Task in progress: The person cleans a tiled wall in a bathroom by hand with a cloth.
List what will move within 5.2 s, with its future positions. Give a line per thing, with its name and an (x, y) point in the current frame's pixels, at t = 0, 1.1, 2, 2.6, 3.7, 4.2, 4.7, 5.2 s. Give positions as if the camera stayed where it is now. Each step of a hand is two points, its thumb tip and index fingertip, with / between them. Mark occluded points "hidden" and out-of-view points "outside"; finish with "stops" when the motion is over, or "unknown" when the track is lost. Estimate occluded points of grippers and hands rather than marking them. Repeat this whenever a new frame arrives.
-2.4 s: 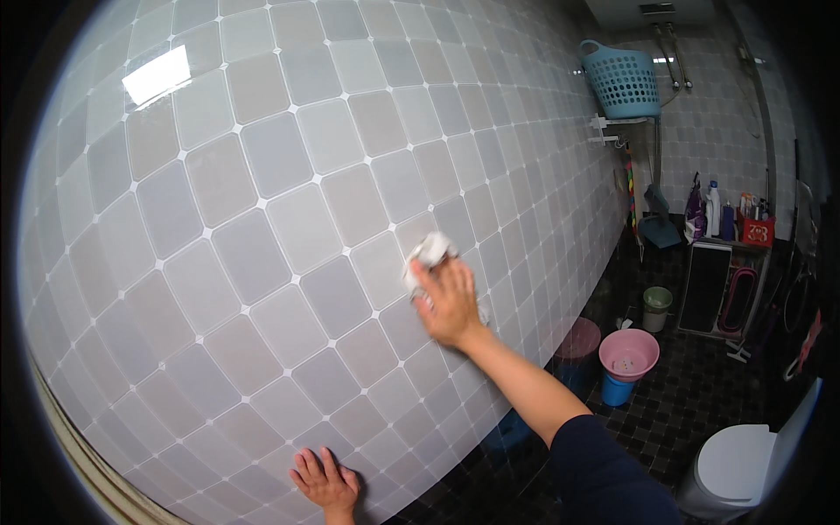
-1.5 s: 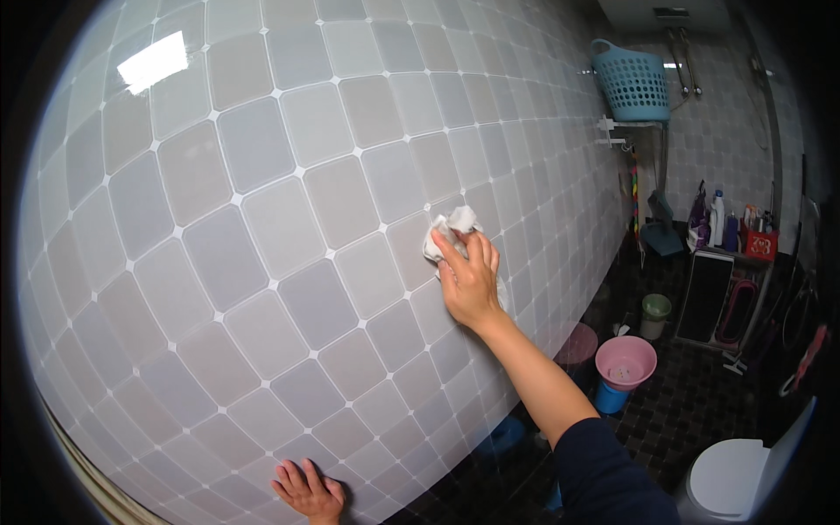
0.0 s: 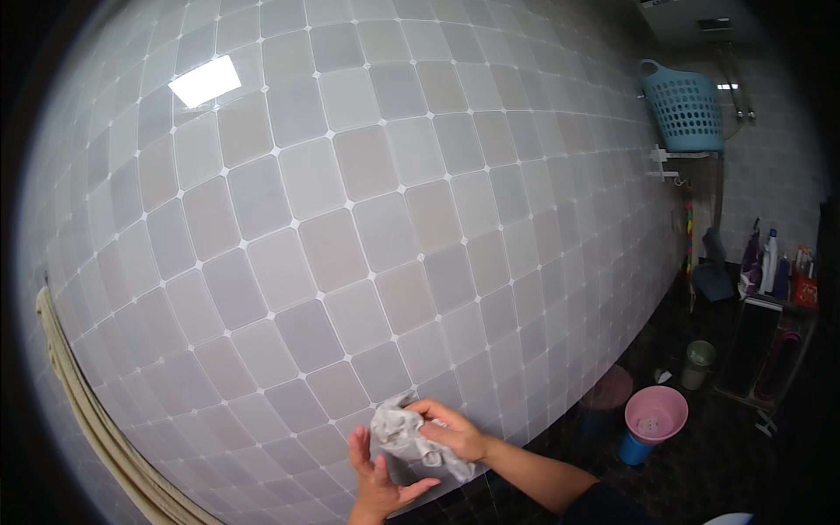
white cleaning cloth: (412, 440) (280, 367) (347, 212) (276, 287) (318, 142) (227, 164) (455, 121) (458, 342)
left hand: (430, 475)/(387, 450) (313, 392)/(303, 354) (383, 233)/(349, 177) (310, 296)/(264, 253) (348, 154)/(328, 117) (246, 160)/(210, 129) (481, 150)/(470, 103) (483, 370)/(472, 331)
right hand: (419, 432)/(403, 418) outside/(454, 518) (563, 467)/(556, 465) (573, 460)/(567, 458) (555, 468)/(551, 467) (558, 472)/(553, 471) (586, 485)/(584, 487) (567, 479)/(563, 475)

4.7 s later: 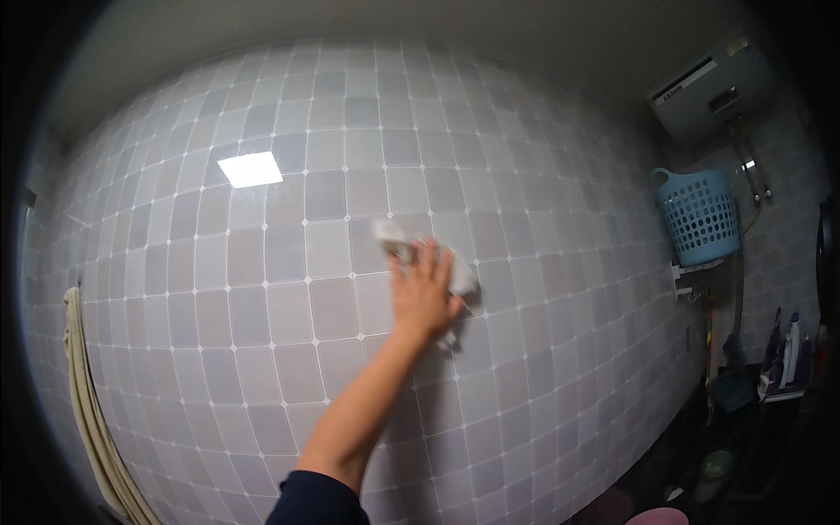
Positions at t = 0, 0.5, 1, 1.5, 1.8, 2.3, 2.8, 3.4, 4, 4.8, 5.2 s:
white cleaning cloth: (433, 268) (415, 465) (284, 505) (436, 378) (357, 418) (285, 479) (381, 477) (426, 412) outside (539, 476) (512, 487)
left hand: (456, 296)/(448, 251) (436, 493)/(428, 458) (316, 504)/(276, 483) (463, 413)/(460, 367) (384, 444)/(367, 399) (313, 485)/(279, 457) outside/(379, 504) (287, 521)/(280, 499) (295, 521)/(282, 498) (323, 523)/(283, 500) outside/(294, 507)
right hand: outside outside outside outside outside outside (361, 513)/(381, 479) (400, 431)/(420, 397) outside (521, 486)/(546, 464) (489, 497)/(518, 475)

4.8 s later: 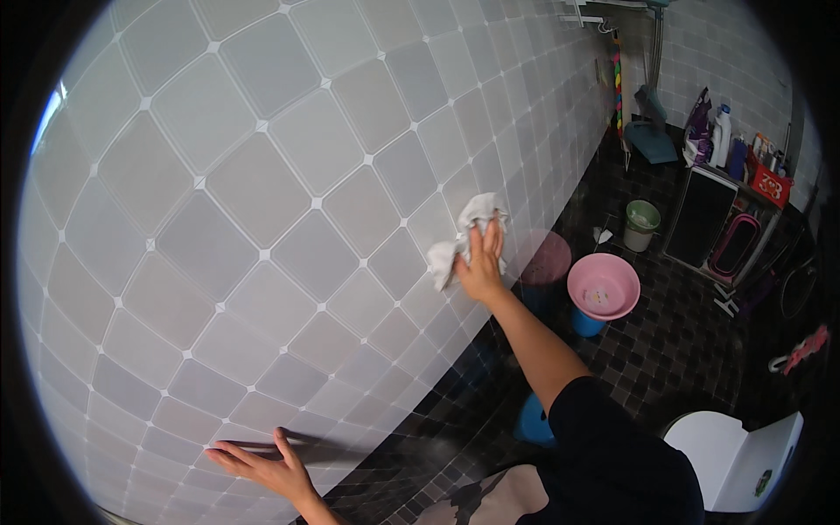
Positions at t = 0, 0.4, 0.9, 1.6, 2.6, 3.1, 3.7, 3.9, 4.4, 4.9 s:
white cleaning cloth: (469, 236) (440, 261) (341, 273) (420, 330) (431, 346) (407, 330) (476, 274) (523, 229) (417, 386) (485, 194)
left hand: (269, 431)/(217, 443) (305, 432)/(232, 438) (318, 433)/(236, 441) (319, 430)/(239, 437) (298, 448)/(239, 436) (298, 444)/(239, 434) (292, 452)/(238, 438) (288, 453)/(235, 438) (283, 457)/(233, 441) (302, 446)/(238, 444)
right hand: (450, 255)/(471, 218) (418, 284)/(441, 243) (343, 304)/(335, 274) (420, 352)/(423, 334) (429, 360)/(426, 341) (390, 349)/(398, 323) (473, 292)/(475, 268) (519, 227)/(531, 209) (413, 392)/(423, 369) (467, 194)/(494, 174)

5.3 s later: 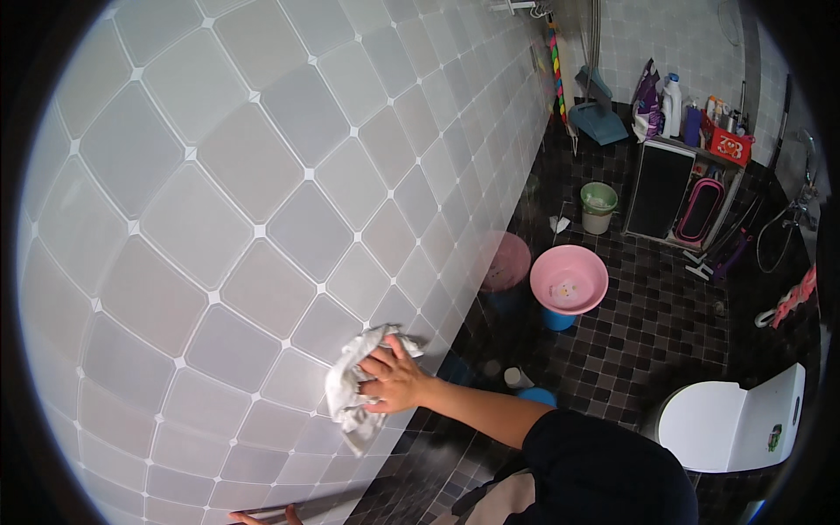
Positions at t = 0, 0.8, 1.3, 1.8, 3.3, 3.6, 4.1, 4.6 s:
white cleaning cloth: (361, 383) (377, 268) (353, 103) (307, 62) (198, 232) (376, 266) (418, 198) (394, 94)
left hand: (290, 505)/(231, 514) (429, 349)/(384, 333) (395, 127)/(324, 108) (329, 81)/(266, 56) (239, 235)/(173, 280) (409, 269)/(360, 294) (451, 201)/(405, 200) (426, 109)/(386, 85)
right hand: (363, 409)/(357, 390) (392, 299)/(369, 281) (377, 143)/(351, 99) (325, 102)/(291, 50) (256, 259)/(202, 260) (412, 277)/(386, 287) (439, 223)/(417, 205) (403, 134)/(390, 103)

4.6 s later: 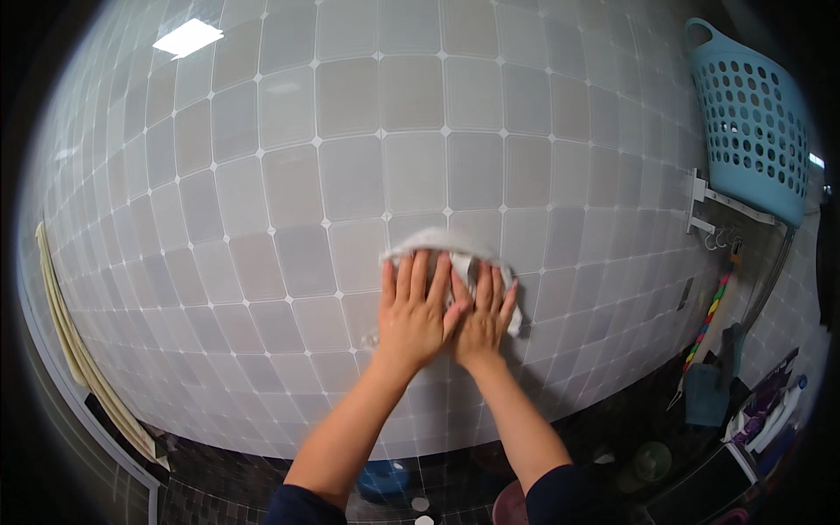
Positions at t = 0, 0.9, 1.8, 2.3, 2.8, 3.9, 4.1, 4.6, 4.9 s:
white cleaning cloth: (455, 269) (394, 154) (240, 149) (327, 106) (133, 162) (493, 38) (563, 78) (593, 136) (412, 243)
left hand: (463, 304)/(441, 259) (336, 336)/(317, 305) (342, 338)/(325, 306) (356, 336)/(337, 304) (356, 348)/(344, 322) (323, 345)/(304, 316) (321, 345)/(299, 313) (324, 345)/(302, 312) (315, 343)/(293, 308)
right hand: (445, 306)/(455, 272) (378, 166)/(411, 103) (242, 166)/(240, 115) (324, 121)/(330, 68) (133, 176)/(128, 141) (484, 44)/(512, 12) (556, 80)/(584, 57) (569, 139)/(601, 114) (407, 261)/(410, 212)

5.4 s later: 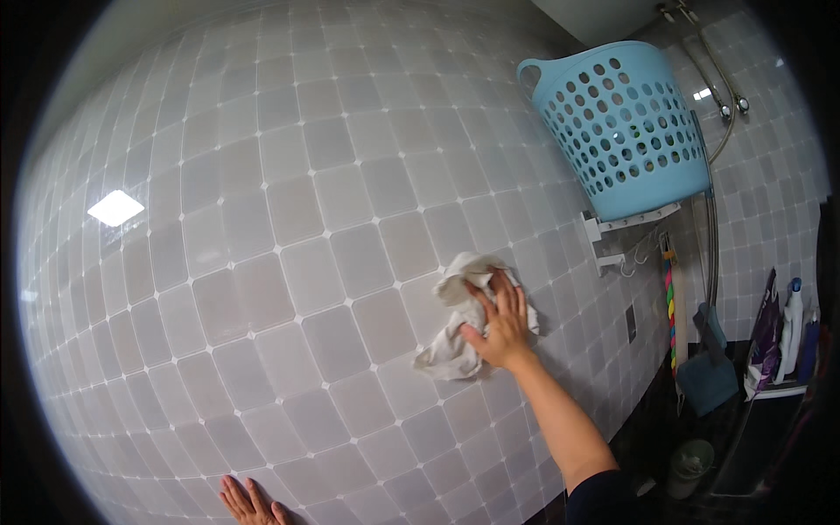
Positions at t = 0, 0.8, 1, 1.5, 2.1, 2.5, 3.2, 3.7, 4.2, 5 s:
white cleaning cloth: (469, 315) (350, 384) (337, 313) (496, 183) (471, 351) (524, 345) (426, 268) (483, 273) (507, 237) (505, 295)
left hand: (276, 504)/(248, 478) (342, 505)/(298, 498) stops
right hand: (461, 330)/(468, 285) (357, 408)/(331, 368) (339, 330)/(321, 284) (490, 193)/(503, 163) (474, 370)/(458, 332) (518, 356)/(515, 319) (421, 280)/(423, 233) (475, 287)/(479, 247) (505, 242)/(512, 214) (506, 299)/(511, 267)

